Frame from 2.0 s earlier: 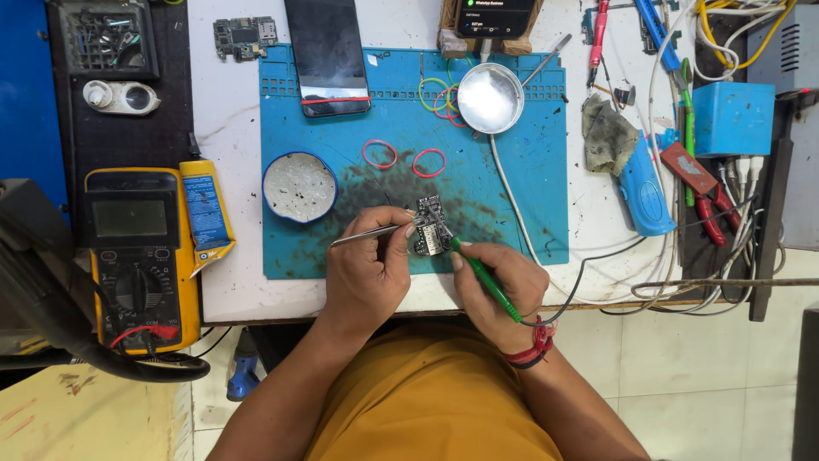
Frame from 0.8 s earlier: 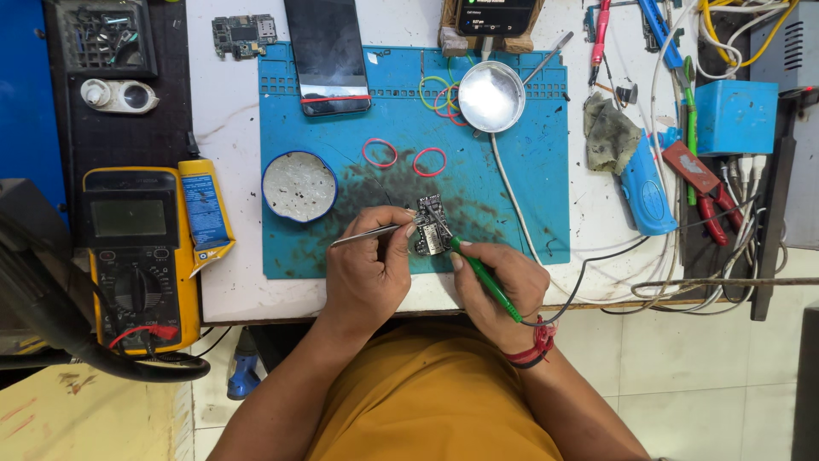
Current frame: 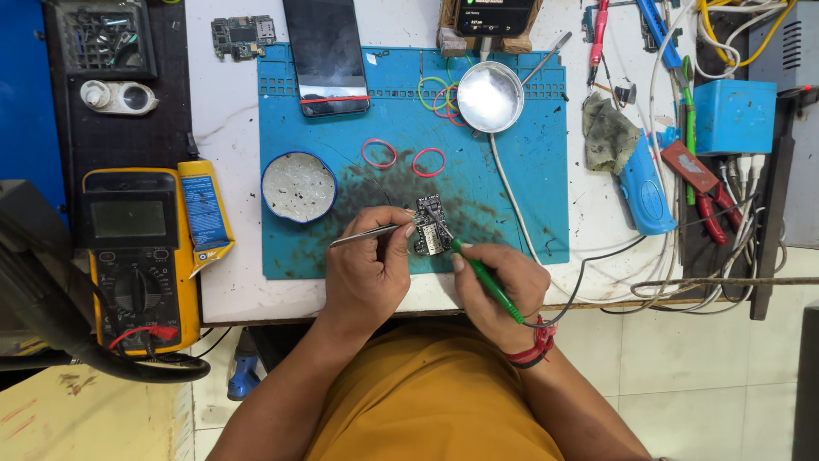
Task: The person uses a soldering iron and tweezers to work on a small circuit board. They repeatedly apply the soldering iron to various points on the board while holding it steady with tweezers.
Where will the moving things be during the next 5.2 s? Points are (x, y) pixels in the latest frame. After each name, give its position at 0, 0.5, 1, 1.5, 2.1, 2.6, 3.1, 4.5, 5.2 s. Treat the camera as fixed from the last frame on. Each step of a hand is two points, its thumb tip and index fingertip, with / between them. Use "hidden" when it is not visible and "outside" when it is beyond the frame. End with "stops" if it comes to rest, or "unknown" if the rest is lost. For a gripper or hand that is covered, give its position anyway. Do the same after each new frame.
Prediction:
green soldering iron: (484, 275) (492, 273) (488, 272) (488, 273) (485, 273) (494, 274) (470, 250) (504, 291) (488, 295)
metal tweezers: (374, 232) (373, 232) (373, 232) (372, 233) (372, 233) (372, 233) (346, 249) (361, 234) (367, 233)
small black circuit board with silver shield: (430, 225) (430, 225) (430, 225) (430, 225) (430, 225) (430, 225) (429, 232) (416, 216) (416, 216)
left hand: (409, 225)/(406, 217) (408, 225)/(405, 217) (408, 225)/(402, 217) (408, 225)/(403, 218) (408, 225)/(403, 217) (408, 225)/(404, 217) (387, 240)/(380, 226) (402, 229)/(395, 225) (404, 230)/(396, 226)
right hand: (461, 257)/(469, 248) (469, 251)/(476, 243) (466, 252)/(473, 245) (466, 252)/(473, 245) (462, 255)/(469, 243) (468, 255)/(475, 244) (451, 265)/(450, 214) (481, 274)/(492, 269) (464, 277)/(477, 278)

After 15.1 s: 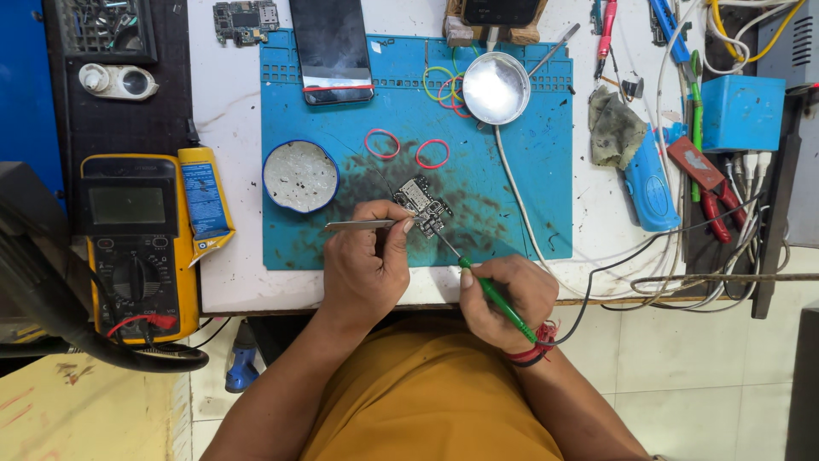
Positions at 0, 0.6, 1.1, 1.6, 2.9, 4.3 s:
green soldering iron: (488, 289) (488, 291) (500, 269) (472, 245) (498, 270) (494, 271)
metal tweezers: (371, 224) (372, 224) (341, 227) (344, 233) (370, 223) (368, 227)
small black circuit board with silver shield: (422, 206) (422, 206) (422, 206) (441, 214) stops
left hand: (408, 220)/(400, 216) (408, 220)/(400, 214) (384, 221)/(375, 211) (385, 228)/(375, 218) (404, 221)/(396, 218) (400, 222)/(390, 219)
right hand: (468, 267)/(480, 271) (467, 271)/(479, 272) (481, 257)/(479, 240) (436, 248)/(451, 223) (472, 255)/(482, 251) (471, 255)/(479, 251)

